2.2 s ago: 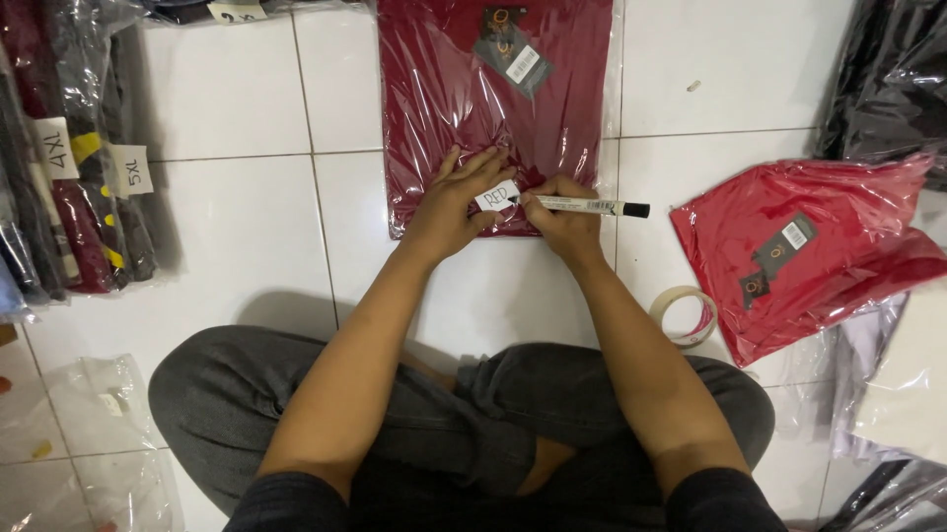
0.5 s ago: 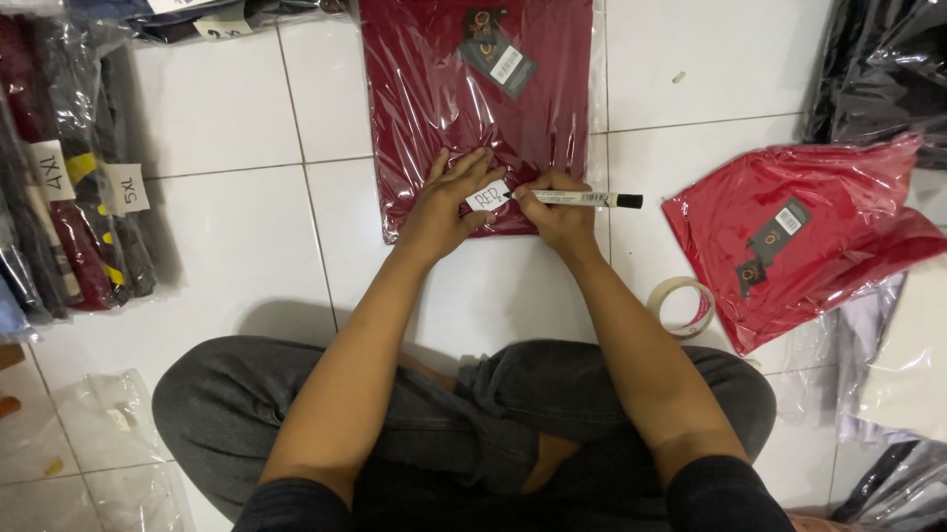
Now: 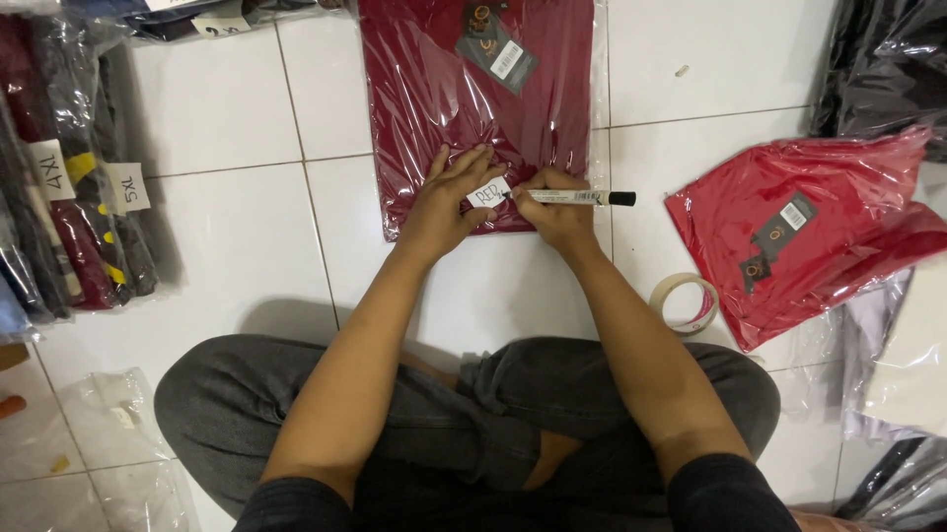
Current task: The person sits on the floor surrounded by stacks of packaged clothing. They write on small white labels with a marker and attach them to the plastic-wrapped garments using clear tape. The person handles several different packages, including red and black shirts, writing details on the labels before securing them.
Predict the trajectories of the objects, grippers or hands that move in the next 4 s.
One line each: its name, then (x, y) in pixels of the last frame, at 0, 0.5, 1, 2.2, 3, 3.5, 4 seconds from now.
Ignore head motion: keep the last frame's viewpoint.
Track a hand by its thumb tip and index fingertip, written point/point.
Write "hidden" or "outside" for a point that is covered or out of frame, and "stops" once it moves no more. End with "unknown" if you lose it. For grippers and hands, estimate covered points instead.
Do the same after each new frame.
white marker with black cap: (570, 197) (572, 197) (569, 199) (594, 191) (590, 290) (561, 322) (646, 352)
left hand: (494, 220)/(497, 157) (494, 221)/(496, 159) (495, 220)/(494, 158) (493, 218)/(501, 163) (526, 256)/(518, 203) (540, 315)/(510, 308) (518, 323)/(529, 307)
right hand: (517, 192)/(524, 198) (518, 193)/(525, 196) (518, 193)/(524, 197) (536, 183)/(536, 187) (585, 301)/(602, 304) (587, 297)/(591, 314) (606, 330)/(600, 331)

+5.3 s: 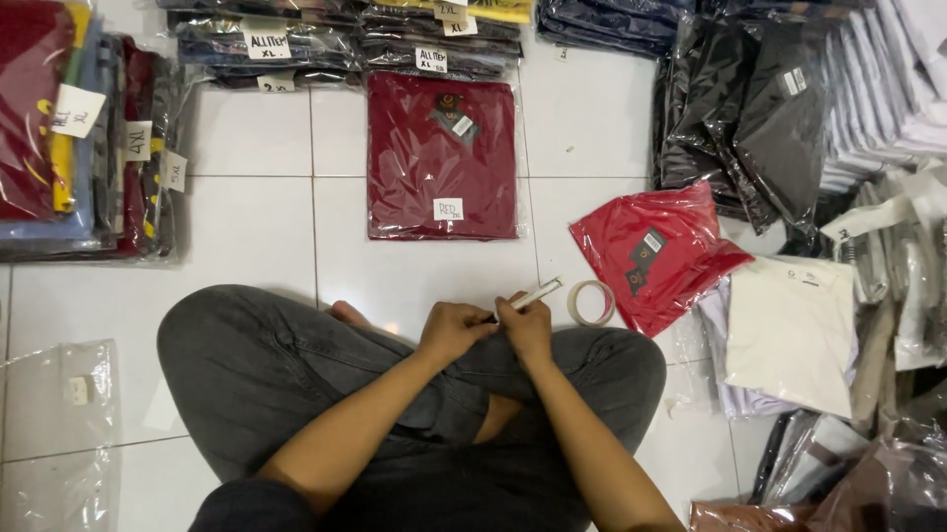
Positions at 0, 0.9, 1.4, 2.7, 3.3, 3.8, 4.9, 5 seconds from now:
white marker with black cap: (525, 300) (506, 319) (506, 319) (506, 319) (506, 319) hidden hidden hidden
roll of tape: (590, 303) (553, 286) (498, 317) (496, 302) (499, 299) (484, 300) (476, 297) (486, 302)
left hand: (492, 327)/(488, 316) (497, 299)/(477, 287) (489, 289)/(491, 310) (472, 275)/(486, 300) (459, 269)/(478, 279) (465, 267)/(489, 303) (460, 265)/(489, 291) (458, 272)/(472, 293)
right hand: (499, 303)/(503, 313) (549, 284)/(554, 295) (505, 296)/(497, 306) (514, 294)/(509, 271) (510, 295)/(505, 308) (502, 299)/(497, 307) (505, 297)/(499, 302) (512, 296)/(505, 302)

